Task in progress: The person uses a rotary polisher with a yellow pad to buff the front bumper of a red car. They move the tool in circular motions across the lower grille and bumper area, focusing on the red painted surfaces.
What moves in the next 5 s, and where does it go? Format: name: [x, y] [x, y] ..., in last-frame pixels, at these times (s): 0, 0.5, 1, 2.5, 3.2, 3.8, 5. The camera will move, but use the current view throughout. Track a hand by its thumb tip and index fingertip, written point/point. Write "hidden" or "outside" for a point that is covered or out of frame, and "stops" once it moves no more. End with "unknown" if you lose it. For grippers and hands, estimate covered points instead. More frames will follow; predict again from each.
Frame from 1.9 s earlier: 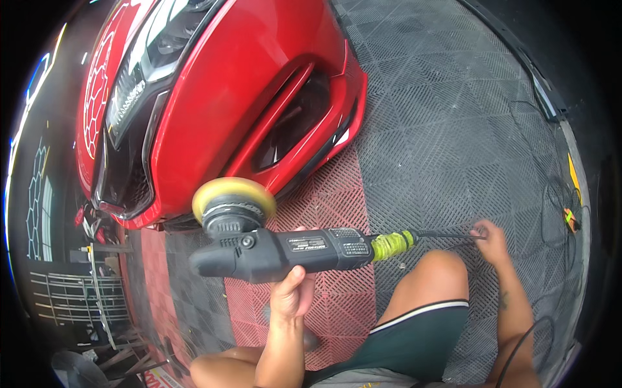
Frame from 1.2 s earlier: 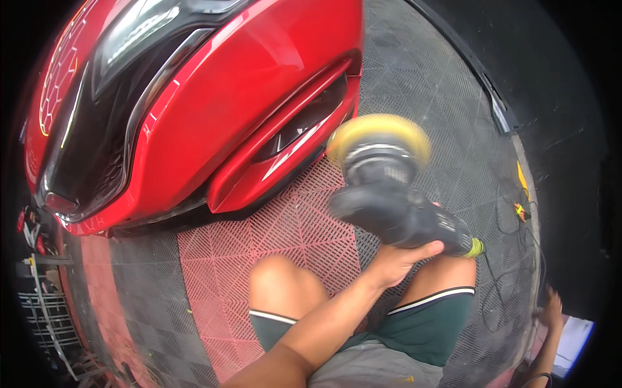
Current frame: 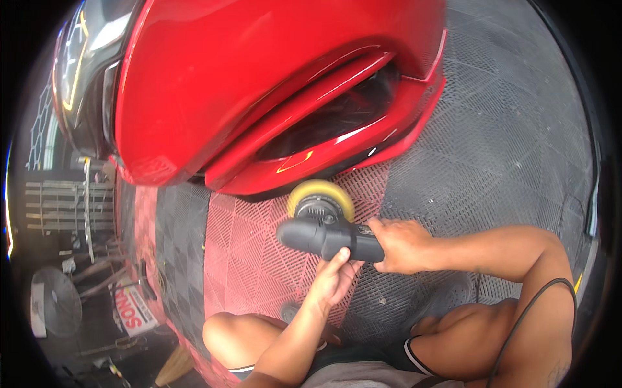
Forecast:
black rotary polisher with yellow pad: [328, 233] [343, 214] [391, 188] [339, 208] [395, 186] [351, 201] [432, 152]
left hand: [346, 248]/[349, 232] [354, 225]/[366, 212] [414, 203]/[415, 193] [362, 220]/[365, 208] [422, 203]/[417, 195] [382, 219]/[379, 203] [471, 178]/[460, 160]
right hand: [378, 263]/[378, 231] [396, 240]/[392, 209] [436, 232]/[438, 197] [393, 242]/[390, 209] [436, 234]/[438, 198] [406, 226]/[400, 196] [481, 200]/[480, 161]

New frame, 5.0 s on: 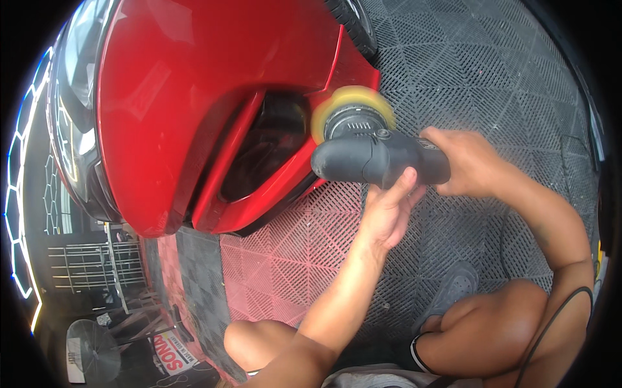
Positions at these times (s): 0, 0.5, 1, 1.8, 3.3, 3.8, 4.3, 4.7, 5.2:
black rotary polisher with yellow pad: [369, 153] [366, 156] [321, 199] [320, 201] [281, 225] [337, 189] [356, 155] [360, 151] [348, 174]
left hand: [410, 166]/[406, 150] [400, 170]/[401, 152] [343, 206]/[351, 192] [330, 209]/[343, 191] [284, 228]/[303, 211] [351, 198]/[366, 181] [383, 171]/[393, 152] [388, 169]/[396, 146] [372, 180]/[382, 168]
right hand: [442, 184]/[428, 142] [438, 195]/[428, 149] [386, 232]/[374, 191] [378, 242]/[374, 201] [340, 252]/[333, 218] [396, 238]/[397, 193] [421, 205]/[423, 158] [423, 200]/[430, 155] [409, 222]/[405, 175]

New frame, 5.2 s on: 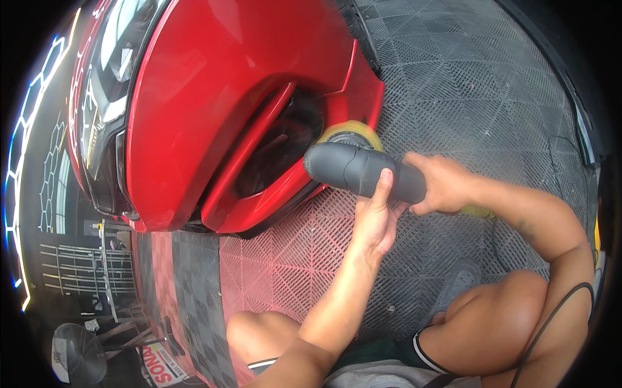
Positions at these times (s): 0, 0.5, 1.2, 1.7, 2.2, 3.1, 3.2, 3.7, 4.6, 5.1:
black rotary polisher with yellow pad: [360, 168] [293, 216] [285, 219] [293, 219] [339, 195] [331, 198] [344, 187] [373, 147] [332, 195] [339, 200]
left hand: [384, 168]/[390, 164] [295, 214]/[315, 202] [275, 214]/[303, 205] [291, 215]/[307, 205] [362, 196]/[364, 188] [356, 198]/[353, 188] [373, 188]/[369, 179] [406, 158]/[396, 144] [365, 199]/[358, 188] [366, 201]/[368, 190]
right hand: [416, 211]/[410, 170] [344, 250]/[342, 207] [311, 256]/[322, 215] [331, 255]/[328, 211] [391, 237]/[378, 188] [390, 227]/[372, 188] [404, 220]/[387, 180] [427, 192]/[419, 146] [392, 221]/[372, 184] [395, 213]/[374, 183]

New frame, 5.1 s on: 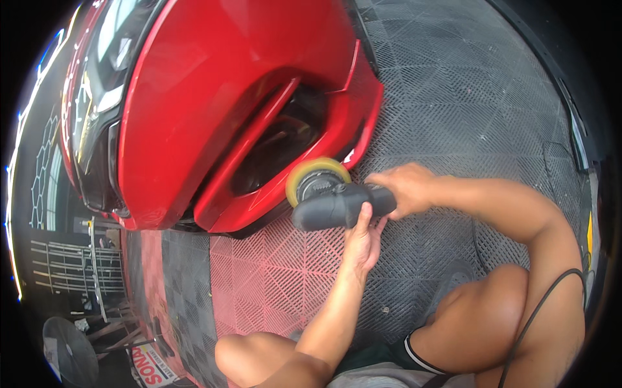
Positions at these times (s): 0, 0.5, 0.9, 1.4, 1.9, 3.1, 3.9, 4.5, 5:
black rotary polisher with yellow pad: [336, 201] [390, 141] [362, 191] [297, 239] [267, 245] [287, 220] [254, 238] [243, 248] [271, 234]
left hand: [364, 202]/[365, 191] [428, 149]/[421, 144] [394, 190]/[390, 184] [321, 241]/[318, 224] [278, 245]/[282, 228] [295, 219]/[295, 210] [268, 237]/[267, 222] [252, 249]/[254, 233] [282, 240]/[285, 221]
right hand: [392, 215]/[371, 184] [441, 163]/[422, 129] [413, 195]/[389, 169] [346, 238]/[322, 213] [314, 250]/[293, 222] [331, 249]/[317, 209] [300, 246]/[275, 218] [284, 254]/[261, 228] [313, 254]/[292, 220]

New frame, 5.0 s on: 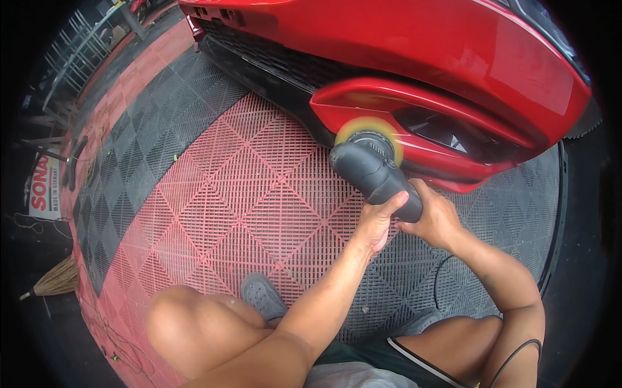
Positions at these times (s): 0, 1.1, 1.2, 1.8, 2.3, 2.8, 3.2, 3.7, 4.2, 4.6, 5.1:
black rotary polisher with yellow pad: [374, 173] [323, 166] [339, 173] [353, 182] [340, 173] [431, 203] [413, 189] [425, 185] [451, 198] [406, 168] [436, 176]
left hand: [403, 192]/[395, 175] [347, 178]/[353, 169] [363, 186]/[366, 175] [379, 198]/[372, 182] [369, 190]/[363, 173] [458, 232]/[451, 215] [442, 206]/[428, 192] [452, 197]/[438, 185] [479, 216]/[464, 201] [428, 167]/[421, 168] [459, 180]/[444, 174]
right hand: [398, 225]/[407, 182] [360, 219]/[369, 174] [374, 223]/[382, 176] [386, 224]/[388, 187] [377, 216]/[379, 181] [444, 250]/[455, 217] [425, 244]/[436, 204] [429, 244]/[442, 205] [453, 254]/[464, 218] [420, 229]/[428, 191] [446, 227]/[449, 187]

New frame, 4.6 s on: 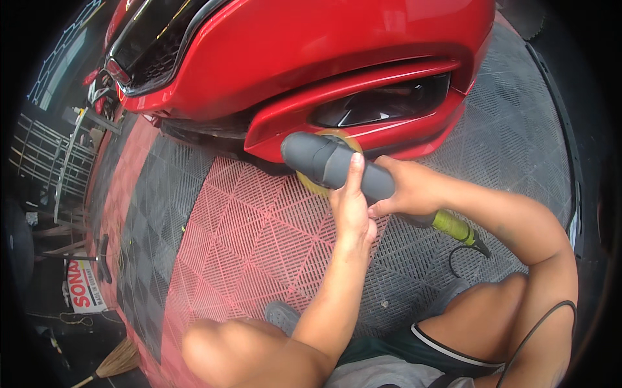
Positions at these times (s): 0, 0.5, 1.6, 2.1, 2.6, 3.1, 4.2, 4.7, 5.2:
black rotary polisher with yellow pad: [338, 167] [367, 160] [311, 173] [282, 184] [340, 168] [334, 166] [323, 168] [277, 180] [264, 181]
left hand: [352, 156]/[358, 158] [388, 152]/[379, 152] [348, 180]/[333, 168] [317, 187]/[305, 174] [381, 171]/[367, 160] [370, 170]/[361, 159] [371, 183]/[361, 158] [312, 186]/[302, 167] [296, 188]/[286, 169]
right hand: [374, 216]/[378, 174] [391, 205]/[389, 162] [361, 208]/[343, 162] [333, 209]/[312, 169] [393, 204]/[375, 157] [386, 206]/[370, 156] [387, 187]/[357, 143] [333, 196]/[304, 158] [320, 200]/[294, 162]

